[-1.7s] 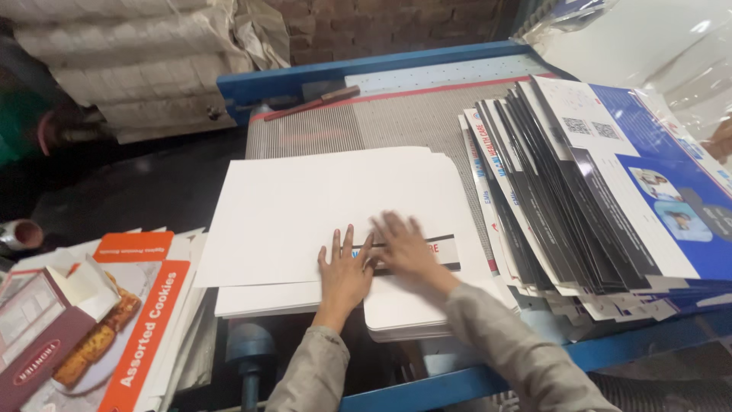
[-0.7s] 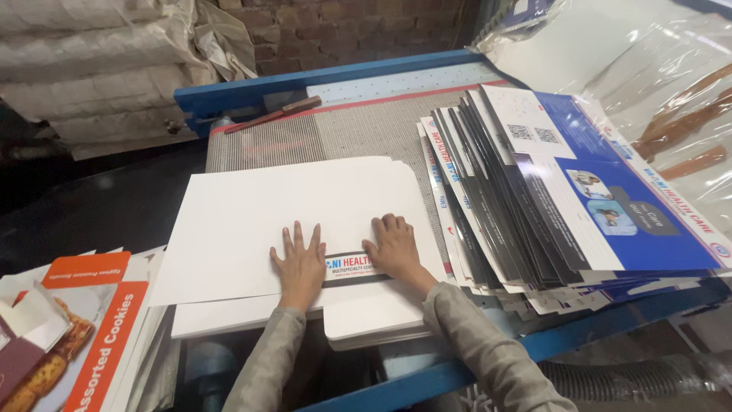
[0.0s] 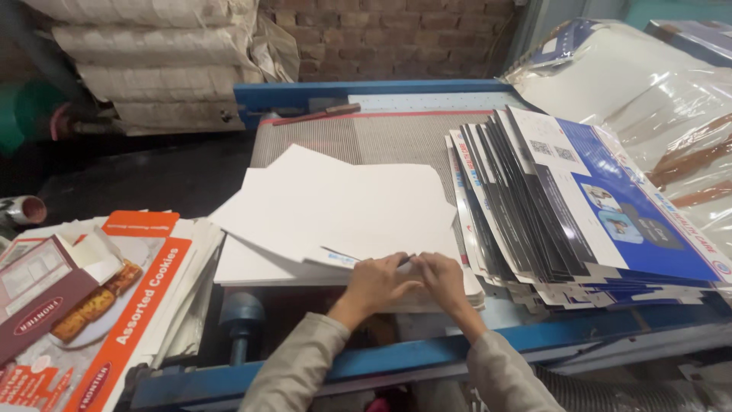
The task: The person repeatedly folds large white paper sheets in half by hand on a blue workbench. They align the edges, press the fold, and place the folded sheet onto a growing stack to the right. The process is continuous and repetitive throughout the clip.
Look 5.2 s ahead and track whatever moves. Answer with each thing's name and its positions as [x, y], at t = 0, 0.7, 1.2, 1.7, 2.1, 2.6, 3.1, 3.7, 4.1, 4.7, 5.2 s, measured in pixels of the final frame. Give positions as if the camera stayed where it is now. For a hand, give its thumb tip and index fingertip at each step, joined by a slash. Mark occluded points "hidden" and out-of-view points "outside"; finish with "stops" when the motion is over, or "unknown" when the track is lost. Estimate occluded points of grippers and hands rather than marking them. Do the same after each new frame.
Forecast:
white and blue printed folder sheet: [337, 217] [340, 208] [347, 204] [347, 201] [401, 194] [388, 79] [675, 136] [619, 192] [607, 188] stops
white and blue printed folder sheet: hidden hidden hidden hidden [382, 220] [382, 220] [382, 220] [356, 223] [350, 220] [349, 222] [342, 221]
left hand: [415, 279]/[402, 257] [396, 253]/[389, 262] [393, 252]/[385, 259] [392, 265]/[389, 256] [356, 236]/[363, 223] [306, 138]/[316, 127] [521, 134]/[533, 149] [411, 281]/[399, 254] [427, 317]/[419, 271] [431, 317]/[417, 278] [424, 275]/[418, 273]
right hand: [414, 261]/[418, 269] [395, 266]/[403, 268] [394, 267]/[406, 270] [404, 258]/[409, 261] [438, 230]/[449, 227] [468, 234]/[441, 226] [608, 264]/[603, 236] [626, 272]/[595, 238] [518, 281]/[512, 242] [474, 309]/[456, 282] [436, 240]/[438, 251]

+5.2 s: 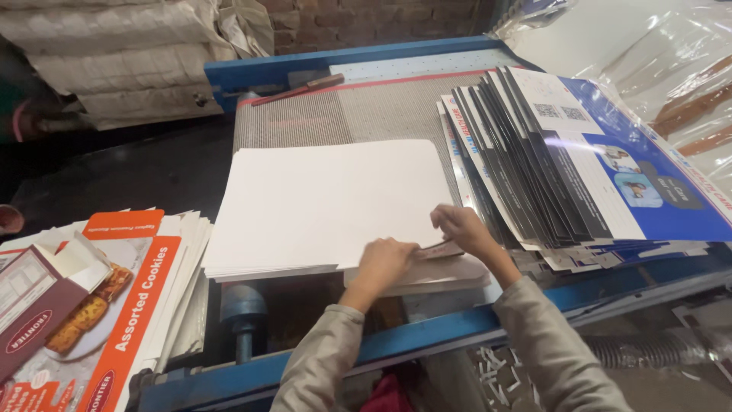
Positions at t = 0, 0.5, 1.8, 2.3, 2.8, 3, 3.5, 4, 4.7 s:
white and blue printed folder sheet: [335, 206] [337, 199] [343, 190] [335, 190] [331, 192] [332, 195] [328, 192] [323, 197] [312, 199]
left hand: [423, 254]/[417, 252] [394, 231]/[393, 223] [427, 236]/[424, 224] [426, 233]/[428, 221] [426, 234]/[429, 225] [425, 237]/[428, 224] [426, 242]/[430, 224] [420, 223]/[416, 218] [423, 226]/[417, 223]
right hand: [434, 216]/[437, 227] [438, 222]/[432, 224] [447, 219]/[446, 208] [435, 223]/[435, 216] [433, 222]/[437, 220] [434, 223]/[435, 217] [431, 226]/[438, 223] [544, 267]/[553, 264] [428, 235]/[431, 226]

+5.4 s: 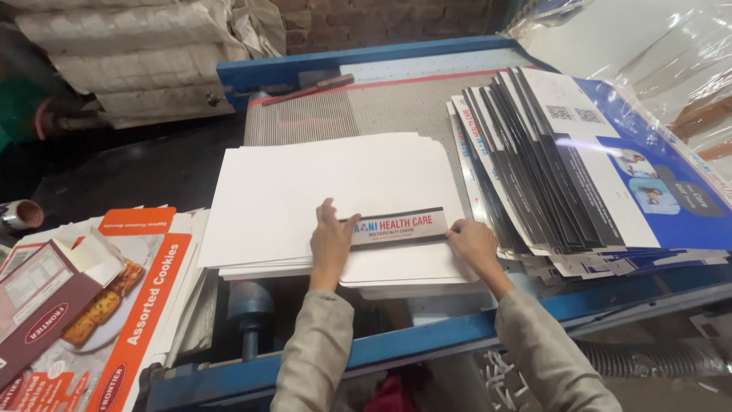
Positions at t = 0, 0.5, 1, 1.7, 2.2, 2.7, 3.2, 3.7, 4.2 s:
white and blue printed folder sheet: [335, 204] [331, 202] [333, 204] [343, 203] [340, 209] [334, 195] [347, 184] [348, 180] [356, 180]
left hand: [360, 220]/[334, 204] [371, 223]/[358, 201] [371, 226]/[361, 202] [359, 224]/[347, 206] [380, 253]/[372, 232] [401, 257]/[382, 235] [393, 233]/[380, 243] [389, 232]/[380, 238] [368, 234]/[367, 228]
right hand: [448, 234]/[453, 234] [420, 225]/[422, 197] [403, 211]/[408, 182] [420, 272]/[423, 260] [398, 307]/[401, 294] [399, 230]/[410, 243] [393, 249]/[398, 248] [392, 246]/[400, 249] [408, 234]/[412, 233]

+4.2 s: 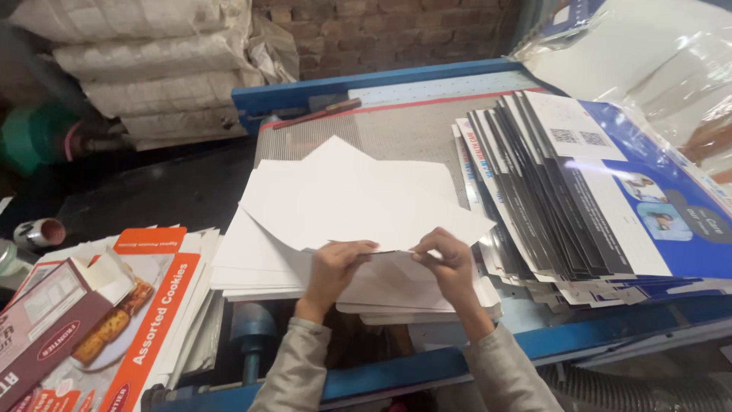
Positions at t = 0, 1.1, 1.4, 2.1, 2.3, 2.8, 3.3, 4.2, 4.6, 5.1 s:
white and blue printed folder sheet: [360, 204] [673, 135] [669, 200] [621, 189] stops
white and blue printed folder sheet: [309, 261] [309, 261] [367, 229] [350, 223] [349, 224] [329, 219] [331, 206] [338, 211] [326, 206] [318, 210]
left hand: [372, 256]/[371, 250] [566, 227]/[549, 202] [449, 304]/[439, 266] [441, 326]/[436, 276] [441, 327]/[436, 277] [419, 262]/[414, 257] [406, 253]/[399, 254] [401, 249]/[402, 239] stops
right hand: [412, 257]/[415, 257] [687, 243]/[671, 214] [669, 276]/[648, 241] [482, 313]/[470, 279] [467, 324]/[457, 296] [415, 246]/[418, 246] [408, 248]/[407, 241] [408, 242]/[407, 238] [406, 244]/[406, 239] [412, 243]/[417, 240]

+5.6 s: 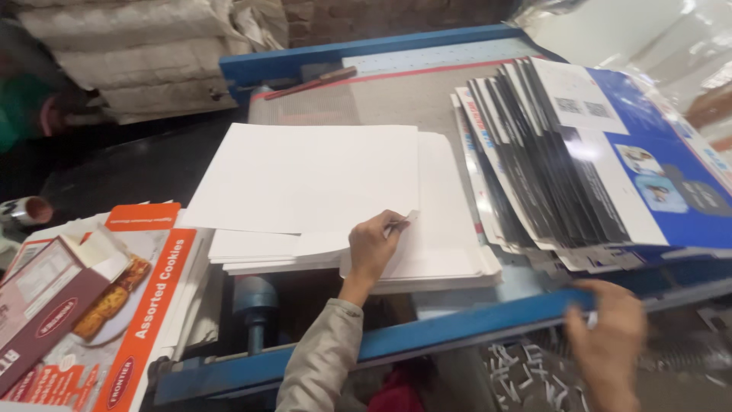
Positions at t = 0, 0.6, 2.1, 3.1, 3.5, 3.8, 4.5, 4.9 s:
white and blue printed folder sheet: [311, 187] [322, 192] [338, 184] [349, 175] [344, 179] [338, 198] [332, 201] [345, 182]
left hand: [407, 222]/[402, 220] [411, 221]/[405, 220] [362, 236]/[364, 204] [421, 217]/[424, 190] [411, 223]/[416, 207] [414, 236]/[417, 215] [434, 254]/[423, 244] [412, 247]/[416, 240]
right hand: [573, 311]/[582, 290] [426, 225]/[431, 215] [336, 232]/[335, 205] [400, 178]/[411, 153] [404, 185]/[409, 172] [430, 269]/[424, 244] [423, 243]/[428, 239] [429, 240]/[438, 240]

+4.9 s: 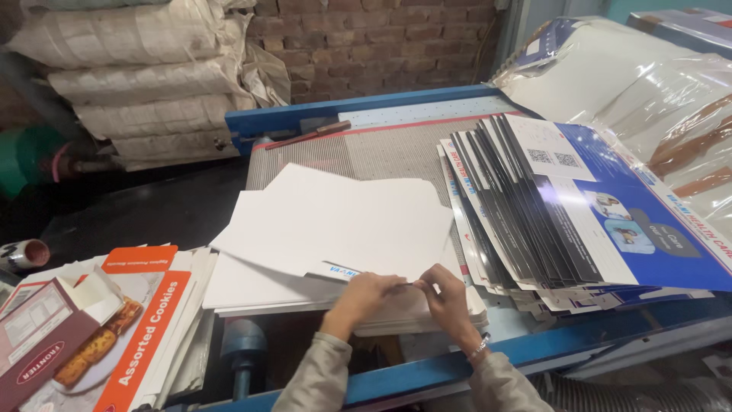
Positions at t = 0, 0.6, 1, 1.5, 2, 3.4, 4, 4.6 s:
white and blue printed folder sheet: [335, 227] [345, 228] [276, 146] [504, 147] [598, 206] [585, 193] stops
white and blue printed folder sheet: hidden hidden [304, 270] [304, 270] [338, 254] [318, 249] [331, 223] [336, 224]
left hand: [399, 290]/[403, 283] [345, 269]/[343, 262] [254, 233]/[262, 231] [357, 159]/[388, 163] [415, 328]/[403, 287] [419, 278]/[417, 276] [402, 271]/[399, 268] [398, 269]/[398, 264]
right hand: [415, 282]/[423, 282] [459, 259]/[456, 272] [396, 251]/[415, 220] [526, 278]/[510, 264] [628, 274]/[599, 241] [420, 268]/[420, 264] [403, 266]/[400, 258] [403, 264]/[401, 253]

